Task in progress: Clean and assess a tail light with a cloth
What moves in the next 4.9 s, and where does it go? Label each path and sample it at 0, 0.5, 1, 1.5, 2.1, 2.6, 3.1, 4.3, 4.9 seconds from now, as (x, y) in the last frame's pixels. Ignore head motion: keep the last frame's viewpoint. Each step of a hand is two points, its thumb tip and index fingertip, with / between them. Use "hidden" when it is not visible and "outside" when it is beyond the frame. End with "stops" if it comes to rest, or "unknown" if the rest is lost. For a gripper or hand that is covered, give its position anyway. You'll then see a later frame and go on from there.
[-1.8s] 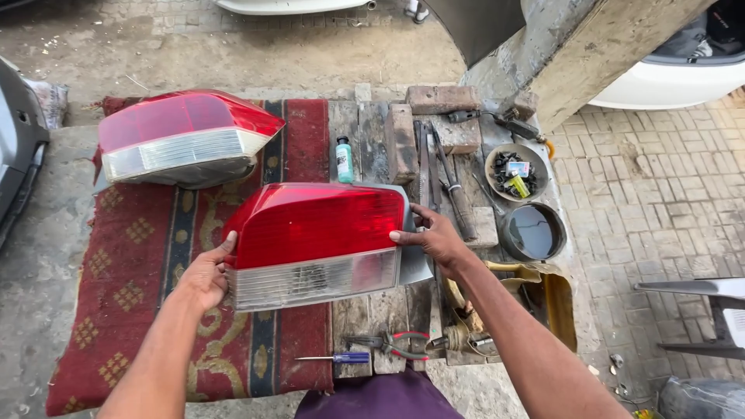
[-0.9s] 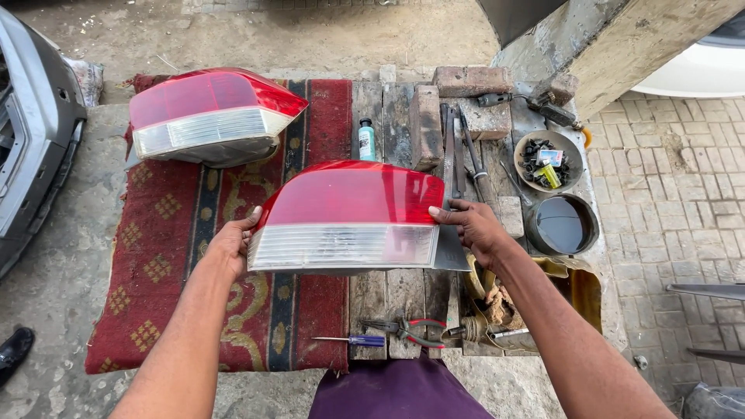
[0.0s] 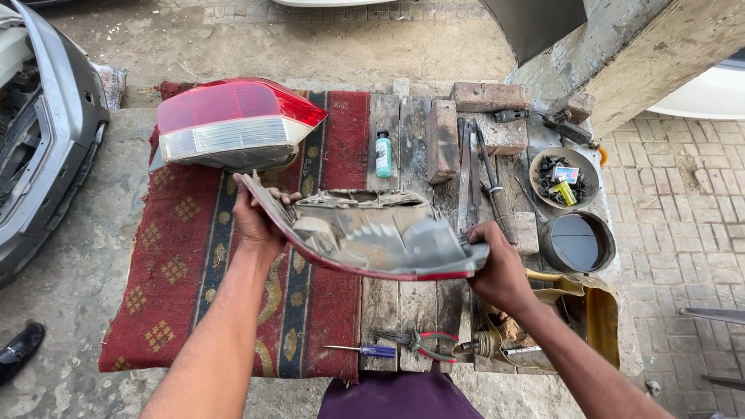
red and clear tail light lens: (349, 268) (353, 245) (365, 236) (369, 236) (370, 233) (353, 235) (257, 279) (293, 275) (289, 253)
grey tail light housing with reflector: (367, 230) (373, 222) (377, 242) (380, 242) (381, 240) (415, 206) (415, 206) (399, 229) (439, 187)
left hand: (232, 175)/(268, 197) (236, 166)/(269, 186) (309, 202)/(286, 235) (319, 208)/(296, 238) (321, 225)/(297, 235) (287, 220)/(269, 220) (175, 222)/(190, 235) (284, 256)/(270, 237) (283, 227)/(265, 209)
right hand: (463, 272)/(471, 246) (455, 273)/(470, 240) (435, 234)/(452, 220) (438, 235)/(449, 222) (430, 233)/(450, 216) (425, 243)/(442, 231) (345, 298)/(338, 299) (457, 230)/(476, 216) (512, 194)/(536, 170)

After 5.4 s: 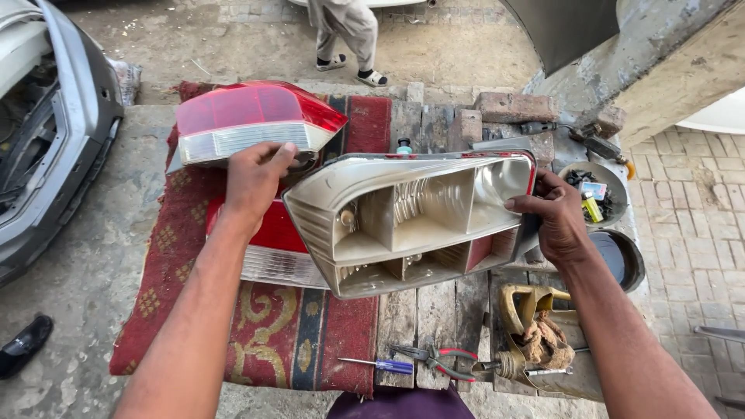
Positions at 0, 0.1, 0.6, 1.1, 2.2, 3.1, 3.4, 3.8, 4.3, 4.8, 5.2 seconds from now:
grey tail light housing with reflector: (410, 221) (411, 226) (383, 208) (363, 190) (436, 207) (438, 234) (438, 234) (440, 236) (441, 242) (438, 241) (433, 240)
black bulb socket with bulb: hidden hidden hidden hidden (449, 232) (453, 244) (455, 243) (459, 244) (462, 251) (461, 248) (456, 247)
left hand: (294, 143)/(297, 147) (284, 147)/(301, 159) (231, 132)/(317, 94) (290, 113)/(292, 100) (401, 177)/(398, 167) (403, 182)/(398, 180) (400, 184)/(398, 183) (411, 188)/(401, 187) (411, 194)/(399, 189) (413, 191)/(397, 189) (410, 182)/(394, 187)
right hand: (506, 205)/(519, 173) (513, 202)/(522, 169) (474, 243)/(459, 242) (454, 234)/(441, 226) (507, 207)/(485, 206) (503, 206)/(478, 213) (502, 203)/(479, 214) (504, 206)/(483, 218) (506, 208)/(484, 222) (504, 206)/(485, 216) (498, 203)/(479, 215)

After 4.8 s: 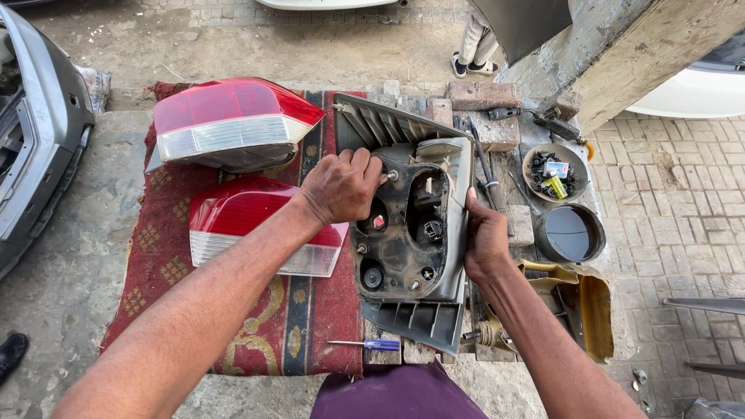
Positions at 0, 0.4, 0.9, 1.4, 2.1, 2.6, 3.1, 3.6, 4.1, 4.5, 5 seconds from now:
grey tail light housing with reflector: (407, 223) (403, 223) (415, 226) (421, 229) (419, 224) (417, 220) (450, 219) (479, 244) (445, 221) (431, 205) (416, 202)
black bulb socket with bulb: (432, 230) (426, 230) (432, 227) (434, 230) (430, 222) (432, 217) (455, 219) (489, 252) (457, 224) hidden hidden
left hand: (381, 176)/(366, 176) (378, 169)/(364, 174) (383, 174)/(367, 179) (375, 186)/(372, 178) (379, 179)/(374, 177) (379, 178)/(375, 174) (348, 180)/(343, 176) (380, 211)/(376, 210) (400, 212)/(396, 210) (436, 208)/(425, 219) (425, 209)/(418, 229)
right hand: (469, 188)/(453, 199) (463, 185)/(446, 198) (472, 187)/(463, 195) (481, 185)/(475, 196) (466, 184)/(466, 191) (468, 183)/(462, 195) (493, 182)/(484, 201) (547, 221)/(533, 237) (503, 187)/(491, 199) (488, 179)/(476, 193) (470, 170)/(459, 189)

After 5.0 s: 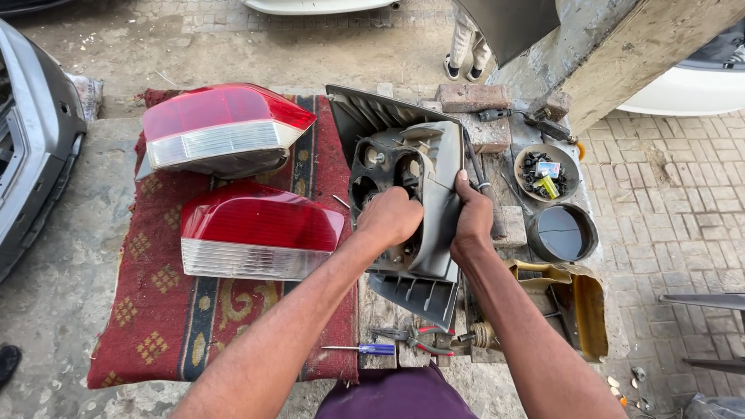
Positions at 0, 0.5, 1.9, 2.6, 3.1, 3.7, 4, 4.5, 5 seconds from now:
left hand: (413, 204)/(407, 224) (401, 195)/(404, 220) (400, 211)/(401, 237) (398, 216)/(401, 229) (400, 200)/(405, 216) (400, 204)/(402, 216) (395, 210)/(398, 221) (399, 202)/(406, 223) (381, 172)/(335, 157)
right hand: (456, 167)/(446, 185) (452, 171)/(440, 190) (446, 176)/(434, 199) (453, 170)/(442, 195) (452, 168)/(441, 193) (456, 168)/(444, 194) (455, 164)/(443, 188) (450, 160)/(439, 187) (464, 159)/(445, 167)

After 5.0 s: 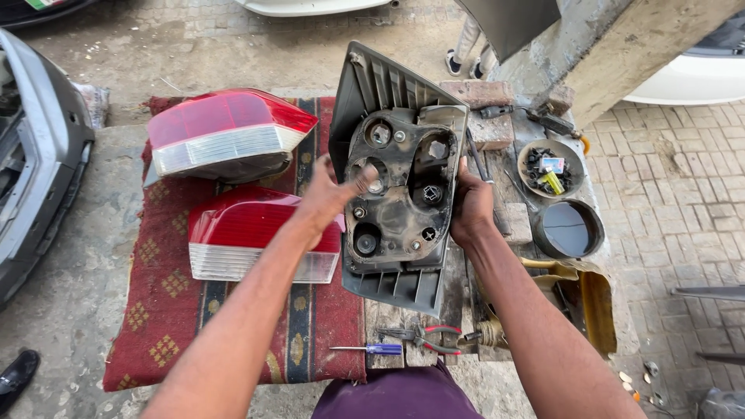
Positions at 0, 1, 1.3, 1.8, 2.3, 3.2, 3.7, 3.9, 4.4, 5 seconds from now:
grey tail light housing with reflector: (398, 186) (391, 194) (397, 195) (403, 205) (401, 202) (375, 196) (356, 202) stops
red-handled pliers: (420, 336) (420, 336) (420, 336) (420, 336) (420, 336) (420, 336) (401, 332) (425, 294) (452, 206) (419, 209)
black bulb socket with bulb: (432, 193) (425, 205) hidden hidden hidden (404, 204) (389, 204) stops
left hand: (376, 175)/(331, 159) (391, 199)/(343, 170) (397, 206)/(347, 165) (407, 215)/(357, 174) (403, 216)/(352, 181) (371, 201)/(326, 180) (352, 206)/(292, 193) (353, 201)/(309, 186) (349, 201)/(300, 181) (356, 200)/(301, 178)
right hand: (462, 157)/(442, 166) (425, 214)/(434, 200) (434, 228)/(436, 224) (426, 240)/(429, 238) (425, 234)/(428, 238) (419, 275)/(424, 270) (426, 347)/(413, 317) (445, 309)/(447, 302) (485, 222)/(479, 219) (454, 214)/(449, 198)

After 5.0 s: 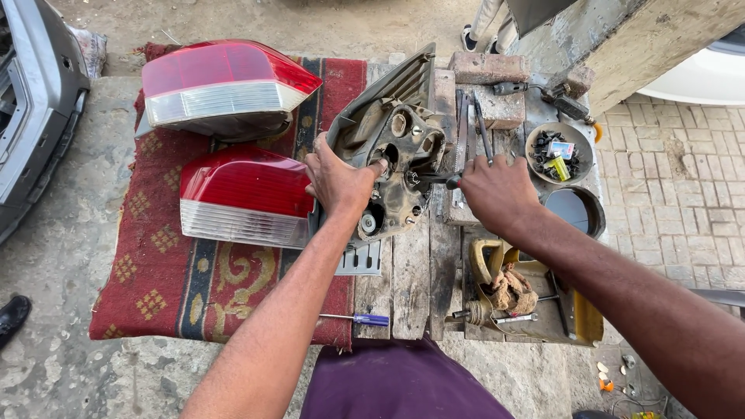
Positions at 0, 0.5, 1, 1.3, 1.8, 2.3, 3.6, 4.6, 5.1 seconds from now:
red-handled pliers: (448, 180) (444, 184) (442, 181) (447, 180) (444, 183) (445, 185) (464, 263) (452, 214) (452, 214)
black bulb socket with bulb: (412, 179) (413, 182) (413, 185) (413, 183) (415, 183) (415, 186) (412, 167) (469, 152) hidden
left hand: (383, 166)/(328, 138) (387, 170)/(331, 138) (388, 174)/(333, 137) (388, 169)/(332, 137) (393, 171)/(338, 132) (396, 172)/(342, 133) (377, 155)/(317, 126) (371, 162)/(310, 134) (364, 167)/(330, 145)
right hand: (481, 189)/(477, 173) (477, 192)/(476, 182) (477, 185)/(464, 161) (482, 183)/(478, 166) (474, 199)/(475, 187) (475, 180)/(480, 181) (485, 270)/(468, 271) (469, 155)/(467, 162) (464, 176)/(460, 181)

